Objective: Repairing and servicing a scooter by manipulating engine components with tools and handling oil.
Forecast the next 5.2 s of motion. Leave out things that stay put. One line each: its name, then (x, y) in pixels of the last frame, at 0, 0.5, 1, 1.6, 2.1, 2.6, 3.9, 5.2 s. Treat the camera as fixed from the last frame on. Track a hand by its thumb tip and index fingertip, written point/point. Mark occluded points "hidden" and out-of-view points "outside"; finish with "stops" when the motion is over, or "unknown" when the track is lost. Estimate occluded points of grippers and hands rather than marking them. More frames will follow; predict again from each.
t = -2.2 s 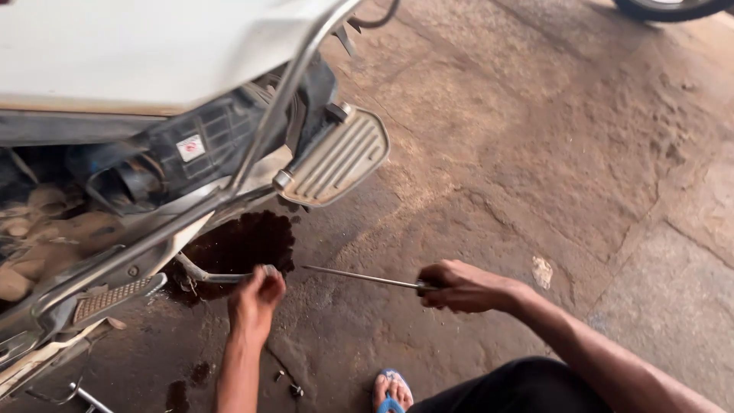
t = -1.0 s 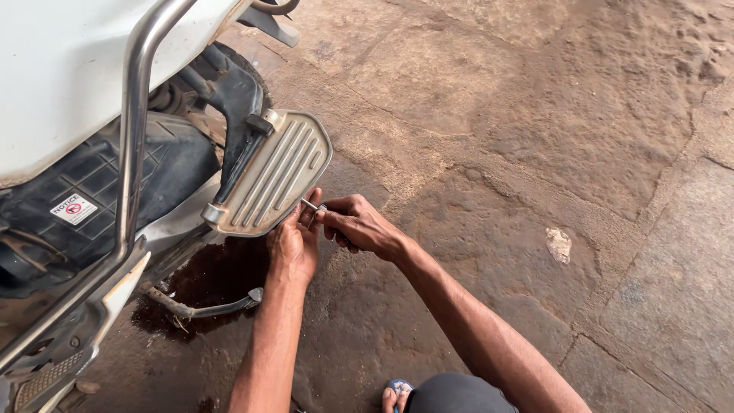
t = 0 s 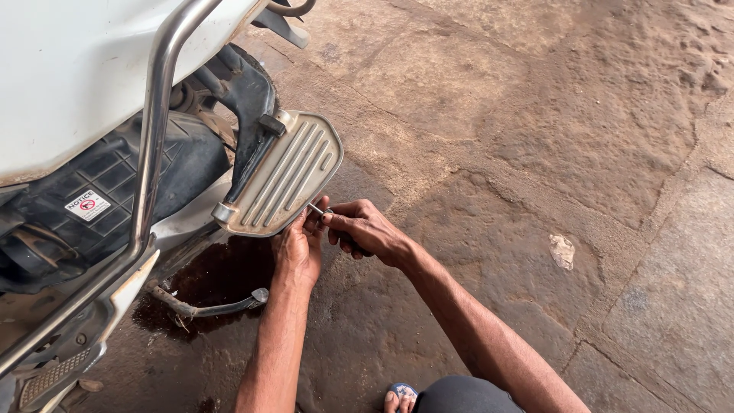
long screwdriver with black and yellow handle: (318, 210) (323, 212) (326, 214) (337, 214) (335, 214) (339, 222) (346, 218) (348, 221)
left hand: (302, 207)/(301, 192) (304, 204)/(303, 197) (314, 203)/(320, 202) (321, 200)/(327, 196) (323, 203)/(329, 197) (323, 202)/(323, 192) (326, 202)/(326, 192) (325, 205)/(330, 197)
right hand: (325, 214)/(325, 234) (334, 202)/(321, 224) (327, 221)/(333, 216) (355, 209)/(337, 225) (356, 219)/(341, 224) (356, 233)/(347, 234) (369, 234)/(364, 231) (367, 245)/(368, 231)

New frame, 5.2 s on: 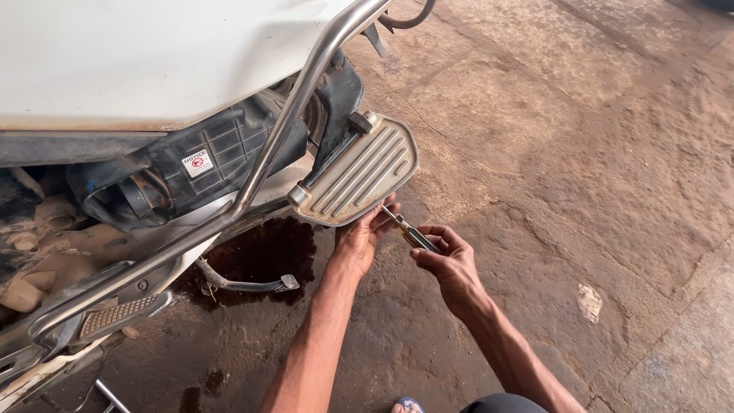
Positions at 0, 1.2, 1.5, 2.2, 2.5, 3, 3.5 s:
long screwdriver with black and yellow handle: (399, 223) (359, 303) (329, 326) (297, 343) (287, 365) (289, 374) (291, 382)
left hand: (380, 203)/(384, 197) (357, 273)/(366, 273) (332, 321)/(342, 317) (309, 348)/(312, 358) (296, 372)/(299, 379) (315, 369)/(322, 368) (290, 386)/(304, 385)
right hand: (415, 249)/(415, 236) (453, 102)/(443, 112) (484, 119)/(472, 130) (358, 209)/(359, 216) (347, 356)/(344, 356) (351, 400)/(353, 384) (327, 402)/(333, 390)

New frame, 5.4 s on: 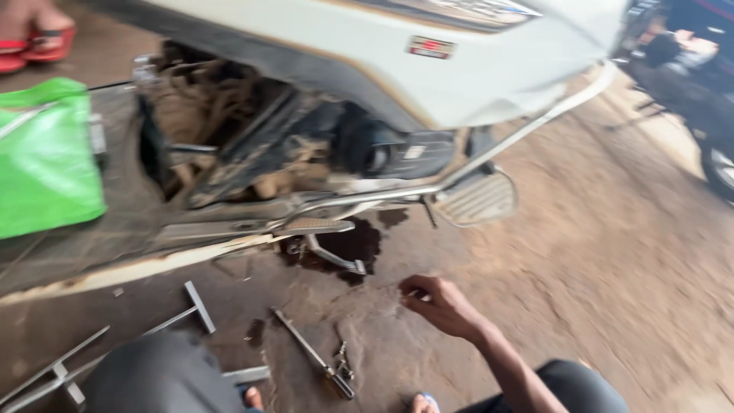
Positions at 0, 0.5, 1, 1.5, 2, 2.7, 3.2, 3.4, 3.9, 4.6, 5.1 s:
dirty brown rag: hidden hidden (274, 322) (318, 285) (371, 257) (349, 272) (272, 270) (251, 255) (254, 269) (327, 283) (372, 287)
right hand: (405, 300)/(403, 288) (412, 298)/(407, 286) (376, 284)/(329, 263) (366, 291)/(299, 282) (366, 232)/(356, 225) (378, 279)/(364, 267) (374, 355)/(361, 353) (355, 339)/(344, 337) (340, 290)/(334, 288) (378, 250)/(372, 243) (421, 195)/(421, 179)

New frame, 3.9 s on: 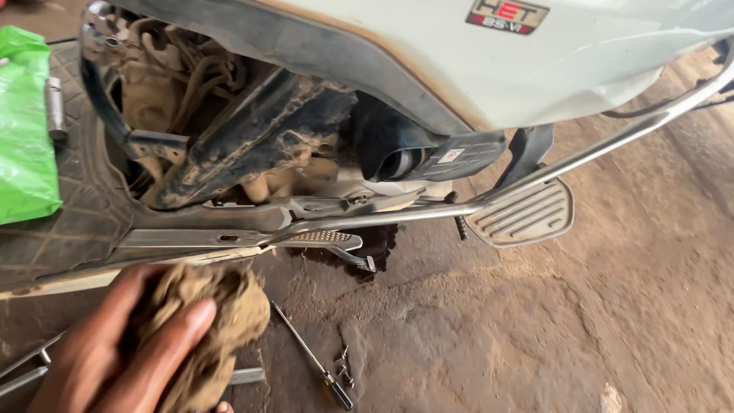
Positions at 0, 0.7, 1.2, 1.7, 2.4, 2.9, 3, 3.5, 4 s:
long screwdriver with black and yellow handle: (314, 359) (314, 359) (314, 359) (314, 359) (314, 359) (314, 359) (314, 359) (334, 350) (332, 333)
dirty brown rag: (206, 327) (295, 385) (362, 336) (292, 329) (273, 395) outside stops
left hand: (200, 307)/(200, 266) (311, 356)/(280, 321) (368, 318)/(353, 290) (302, 318)/(289, 301) (295, 407)/(292, 359) (341, 381)/(329, 357) (310, 361)/(303, 334) (317, 359)/(309, 323) (320, 347)/(317, 325)
right hand: (332, 303)/(325, 300) (378, 291)/(371, 276) (439, 226)/(440, 198) (432, 219)/(435, 193) (394, 263)/(385, 258) (337, 381)/(336, 371) (341, 386)/(343, 371) (346, 366)/(355, 360) (344, 352)/(345, 350)

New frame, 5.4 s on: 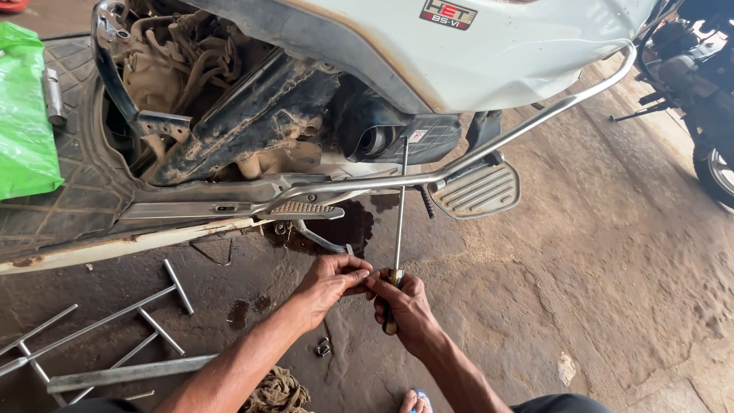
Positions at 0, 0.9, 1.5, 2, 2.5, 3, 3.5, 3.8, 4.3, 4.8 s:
long screwdriver with black and yellow handle: (398, 241) (391, 298) (393, 294) (395, 284) (375, 235) (375, 236) (379, 229) stops
left hand: (366, 272)/(369, 270) (329, 210)/(342, 215) (330, 204)/(345, 212) (345, 186)/(344, 184) (357, 184)/(336, 153) (358, 181)/(336, 154) (379, 224)/(386, 224) (383, 226)/(376, 229) (379, 219)/(375, 224) (375, 215)/(379, 218)
right hand: (371, 278)/(371, 282) (407, 356)/(403, 344) (413, 354)/(407, 344) (411, 329)/(393, 327) (391, 266)/(373, 267) (385, 263)/(372, 262) (401, 251)/(383, 262) (385, 267)/(386, 263) (398, 263)/(376, 269) (403, 261)/(377, 263)

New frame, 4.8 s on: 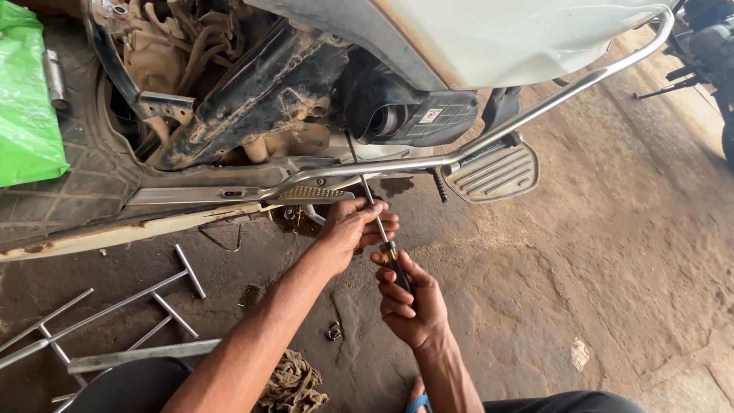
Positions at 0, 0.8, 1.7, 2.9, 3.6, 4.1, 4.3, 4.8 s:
right hand: (407, 255)/(378, 257) (403, 251)/(383, 254) (388, 256)/(369, 258) (397, 258)/(370, 256) (383, 257)/(378, 248) (399, 254)/(374, 257) (383, 256)/(379, 253) (380, 256)/(374, 255)

